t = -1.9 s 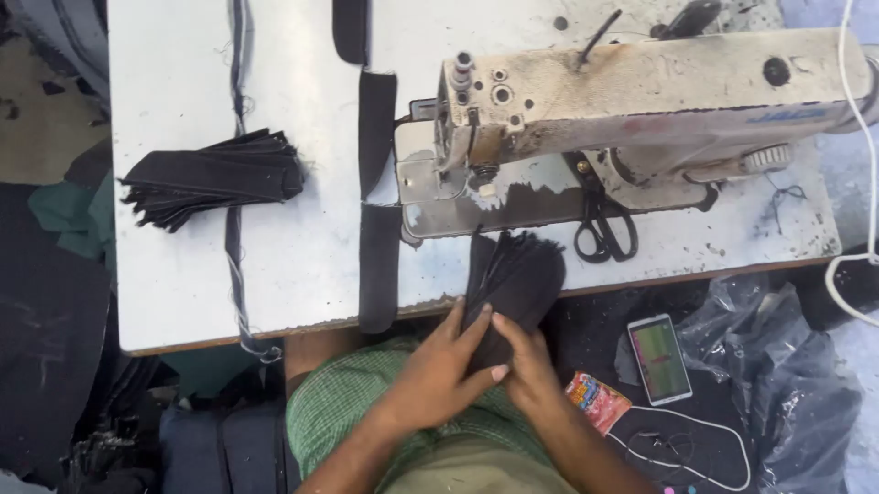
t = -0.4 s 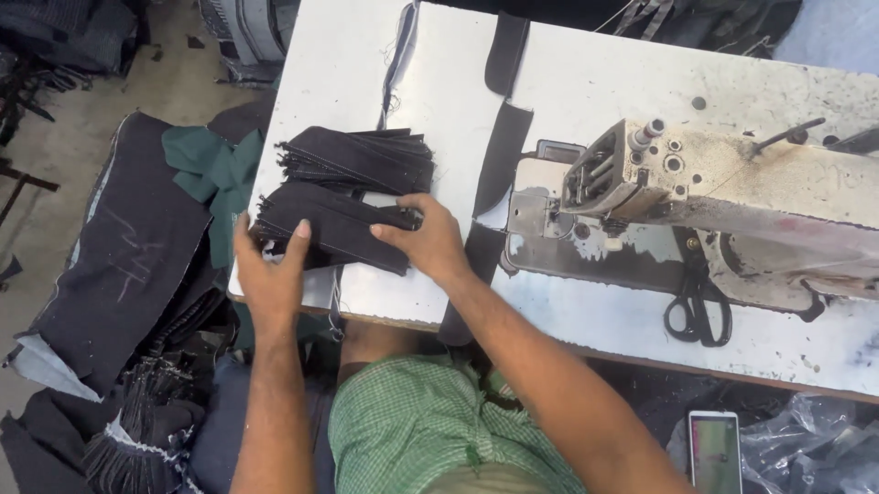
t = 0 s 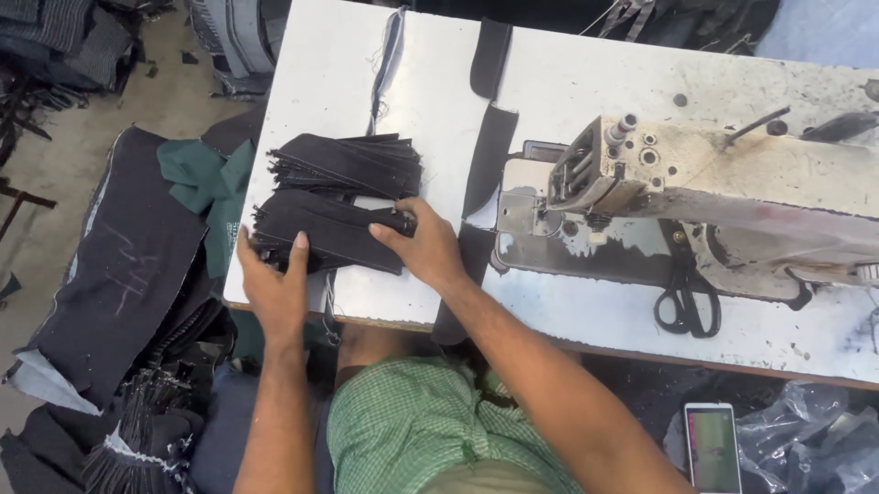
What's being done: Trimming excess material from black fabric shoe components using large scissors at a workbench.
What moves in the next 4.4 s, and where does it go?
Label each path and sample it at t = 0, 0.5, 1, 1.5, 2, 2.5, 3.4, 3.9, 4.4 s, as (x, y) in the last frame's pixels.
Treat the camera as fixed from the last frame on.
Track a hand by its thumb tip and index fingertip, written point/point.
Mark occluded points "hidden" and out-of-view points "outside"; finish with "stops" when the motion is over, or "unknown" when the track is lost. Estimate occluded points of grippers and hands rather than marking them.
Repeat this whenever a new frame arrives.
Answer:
stack of black fabric pieces: (330, 231) (328, 232) (328, 229) (330, 232) (338, 252) stops
large black scissors: (683, 274) (683, 274) (683, 274) (683, 274) (683, 274) (683, 274) (677, 280) (609, 377) (576, 378)
black fabric piece: hidden hidden hidden hidden (479, 374) (526, 362) (569, 307) (571, 304) (592, 304)
black fabric piece: (470, 268) (470, 268) (470, 268) (470, 268) (466, 297) (538, 273) (472, 279) (468, 279) (509, 314)
left hand: (300, 237)/(245, 225) (303, 247)/(255, 215) (304, 236)/(274, 208) (318, 242)/(290, 212) (456, 364)/(447, 364) (506, 395)/(485, 309) (505, 304)/(484, 318) (509, 303)/(485, 312) (481, 332)/(464, 333)
right hand: (374, 230)/(402, 207) (386, 270)/(399, 247) (372, 227)/(383, 217) (401, 251)/(413, 223) (464, 404)/(471, 358) (514, 379)/(508, 360) (667, 319)/(707, 289) (582, 449)/(578, 416) (570, 427)/(551, 414)

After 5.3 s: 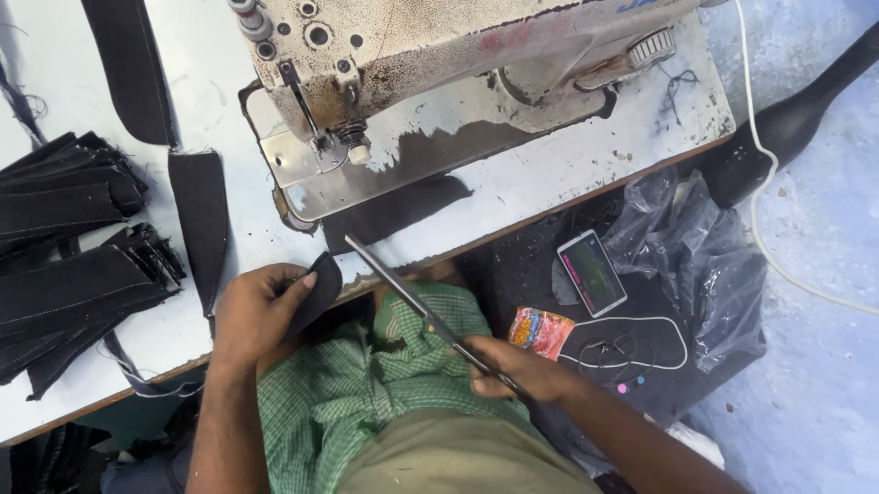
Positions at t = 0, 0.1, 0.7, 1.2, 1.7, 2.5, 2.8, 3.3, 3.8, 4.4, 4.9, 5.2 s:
large black scissors: (439, 324) (440, 337) (398, 312) (400, 310) (387, 262) (506, 205) (547, 167) (466, 292) (396, 317) (379, 263) (486, 243) (516, 175)
black fabric piece: (315, 288) (315, 291) (312, 300) (310, 319) (357, 339) (401, 317) (420, 245) (383, 230) stops
black fabric piece: (200, 226) (200, 226) (200, 226) (200, 226) (200, 226) (225, 349) (292, 309) (281, 278) (285, 285) (282, 334) (369, 335) (400, 271)
black fabric piece: (132, 71) (132, 71) (132, 71) (132, 71) (132, 71) (132, 71) (132, 71) (132, 71) (132, 71) (132, 71) (231, 262) (262, 316)
left hand: (313, 281)/(307, 278) (312, 282)/(309, 278) (314, 287)/(312, 282) (310, 311)/(304, 306) (315, 359)/(309, 341) (268, 388)/(274, 376) (296, 314)/(291, 305) (279, 268)/(277, 262) (282, 276)/(282, 273) (334, 369)/(358, 333) (267, 349)/(277, 328) (292, 340)/(285, 329)
right hand: (472, 390)/(450, 353) (480, 399)/(461, 363) (423, 372)/(423, 337) (423, 377)/(424, 341) (385, 348)/(392, 300) (457, 288)/(477, 248) (482, 222)/(518, 196) (463, 358)/(467, 310) (436, 367)/(415, 357) (368, 345)/(380, 300) (454, 321)/(472, 275) (460, 235)/(497, 209)

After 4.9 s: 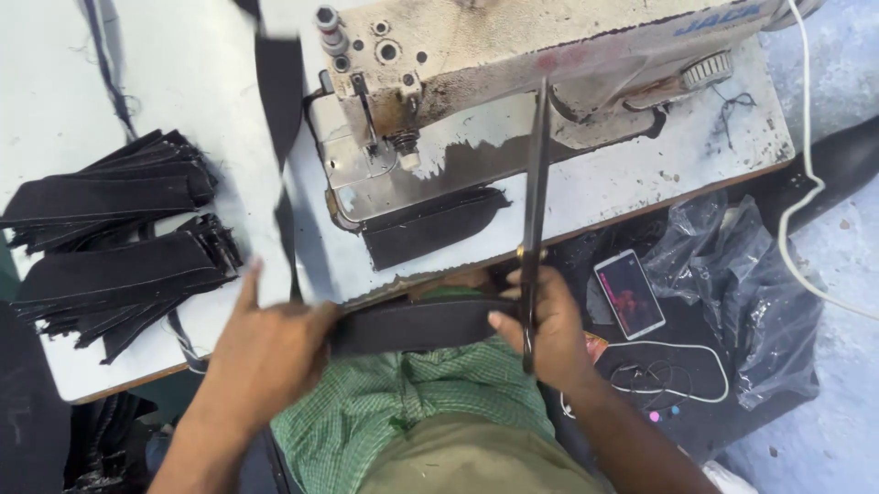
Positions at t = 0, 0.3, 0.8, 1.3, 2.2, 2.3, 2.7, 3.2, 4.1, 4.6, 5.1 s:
large black scissors: (532, 247) (566, 182) (511, 215) (438, 319) (565, 204) (584, 187) (555, 165) (454, 328) (469, 257) (569, 162) (414, 224)
black fabric piece: (412, 327) (444, 268) (434, 226) (434, 226) (434, 226) (434, 226) hidden hidden hidden hidden hidden
black fabric piece: (288, 247) (316, 299) (337, 265) (339, 267) (428, 301) (447, 282) (428, 223) (431, 225) (431, 225) hidden hidden
black fabric piece: (280, 96) (280, 96) (280, 96) (280, 96) (286, 218) (298, 241) (323, 256) (332, 253) (401, 332) (430, 227) (428, 220)
black fabric piece: hidden (211, 30) (211, 30) (211, 30) (211, 30) (211, 30) (211, 30) (211, 30) (281, 197) (264, 232) (255, 240)
left hand: (315, 331)/(325, 312) (339, 325)/(333, 314) (345, 251)/(343, 248) (343, 257)/(342, 255) (343, 336)/(327, 337) (347, 322)/(329, 331) (338, 261)/(336, 258) (344, 258)/(328, 263) (397, 356)/(351, 349) (354, 251)/(345, 254) (351, 239)/(329, 255)
right hand: (494, 321)/(515, 278) (505, 238)/(544, 215) (486, 288)/(509, 256) (474, 374)/(455, 359) (507, 284)/(534, 249) (520, 253)/(553, 221) (500, 204)/(540, 184) (494, 396)/(472, 358) (445, 339)/(460, 291) (509, 215)/(548, 193) (447, 242)/(452, 208)

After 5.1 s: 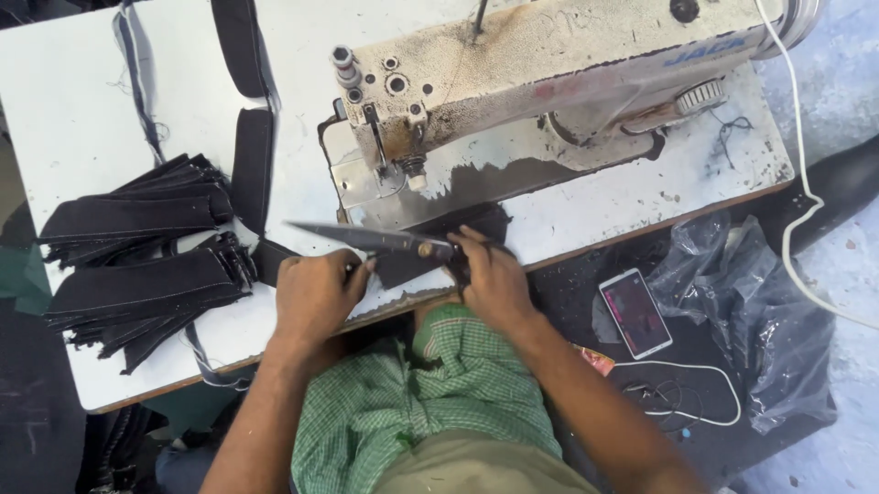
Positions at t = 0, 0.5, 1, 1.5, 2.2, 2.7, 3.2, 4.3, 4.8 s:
large black scissors: (426, 248) (446, 269) (464, 344) (458, 320) (574, 184) (485, 333) (461, 344) (568, 181) (483, 345)
black fabric piece: (439, 244) (457, 239) (457, 239) (457, 239) hidden hidden hidden hidden hidden
black fabric piece: (277, 263) (366, 295) (369, 296) (407, 342) (466, 248) (453, 242) (453, 242) hidden hidden
black fabric piece: (251, 167) (251, 167) (251, 167) (251, 167) (354, 293) (350, 281) (351, 284) (452, 249) (440, 239)
black fabric piece: (239, 47) (239, 47) (239, 47) (239, 47) (239, 47) (239, 47) (239, 47) (358, 301) (356, 285)
left hand: (367, 263)/(346, 278) (360, 297)/(350, 298) (362, 297)/(359, 294) (386, 346)/(381, 342) (366, 306)/(357, 307) (367, 286)/(360, 283) (363, 291)/(355, 292) (372, 302)/(363, 302) (370, 279)/(365, 280)
right hand: (457, 266)/(462, 233) (491, 309)/(484, 261) (511, 402)/(484, 392) (458, 398)/(461, 350) (516, 237)/(552, 217) (512, 404)/(508, 353) (479, 404)/(474, 383) (522, 221)/(558, 194) (521, 412)/(497, 365)

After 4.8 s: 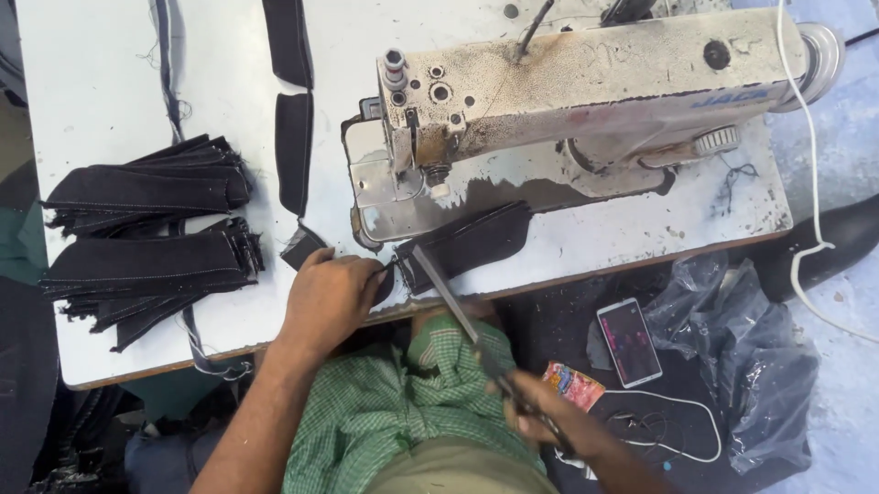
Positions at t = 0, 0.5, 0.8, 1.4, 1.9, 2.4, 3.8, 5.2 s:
large black scissors: (483, 354) (459, 334) (499, 294) (613, 205) (531, 310) (447, 346) (582, 245) (477, 360)
black fabric piece: (376, 283) (379, 321) (434, 362) (479, 281) (462, 249) (462, 249) hidden hidden
black fabric piece: (293, 151) (293, 151) (326, 225) (315, 259) (338, 266) (341, 267) (468, 250) (468, 250)
black fabric piece: (287, 41) (287, 41) (287, 41) (287, 41) (287, 41) (287, 41) (371, 287) (373, 290)
left hand: (379, 277)/(373, 278) (370, 312)/(372, 310) (431, 374)/(401, 339) (367, 335)/(362, 326) (370, 275)/(380, 247) (374, 283)/(370, 232) (369, 281)/(368, 267) (366, 283)/(366, 275)
right hand: (517, 424)/(495, 375) (463, 408)/(467, 367) (469, 370)/(486, 319) (544, 264)/(580, 235) (513, 355)/(525, 319) (474, 402)/(458, 387) (532, 291)/(569, 272) (511, 431)/(482, 395)

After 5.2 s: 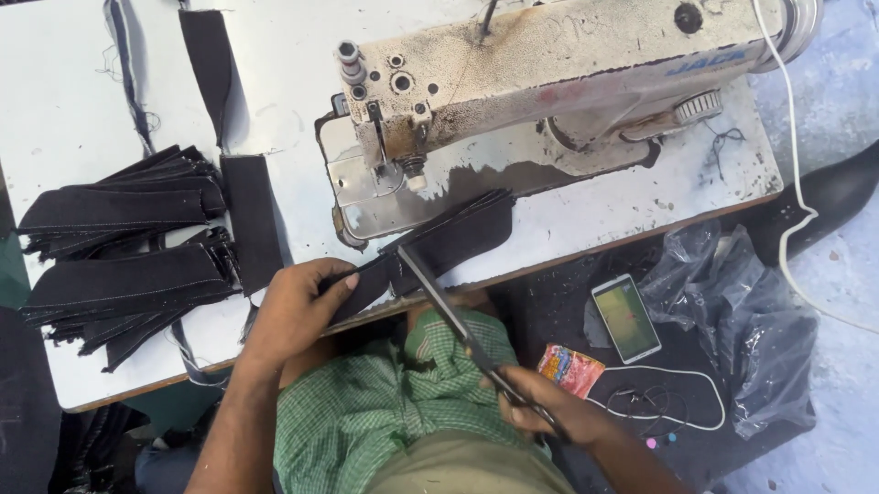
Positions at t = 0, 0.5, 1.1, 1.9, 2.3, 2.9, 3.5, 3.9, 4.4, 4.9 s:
large black scissors: (474, 350) (438, 328) (500, 265) (607, 196) (560, 183) (448, 336) (509, 266) (595, 175) (514, 296) (450, 323)
black fabric piece: (361, 287) (358, 321) (405, 336) (476, 272) (450, 237) (450, 237) (450, 237) hidden hidden hidden
black fabric piece: (251, 220) (251, 220) (271, 233) (339, 341) (354, 279) (358, 281) (415, 340) (468, 246) (454, 237) (454, 237)
black fabric piece: (209, 71) (209, 71) (209, 71) (209, 71) (209, 71) (209, 71) (277, 229) (356, 316) (347, 279) (350, 308)
left hand: (354, 280)/(354, 272) (348, 318)/(348, 313) (293, 323)/(294, 323) (339, 341)/(328, 343) (353, 269)/(350, 262) (354, 276)/(349, 272) (353, 344)/(341, 327) (360, 313)/(358, 299) (345, 269)/(340, 261) (348, 301)/(340, 299)
right hand: (511, 419)/(481, 384) (454, 400)/(452, 354) (464, 345)/(478, 301) (539, 249)/(576, 221) (519, 229)/(558, 207) (472, 396)/(460, 370) (476, 350)/(493, 282) (531, 224)/(571, 201) (511, 351)/(508, 319) (458, 392)/(457, 358)

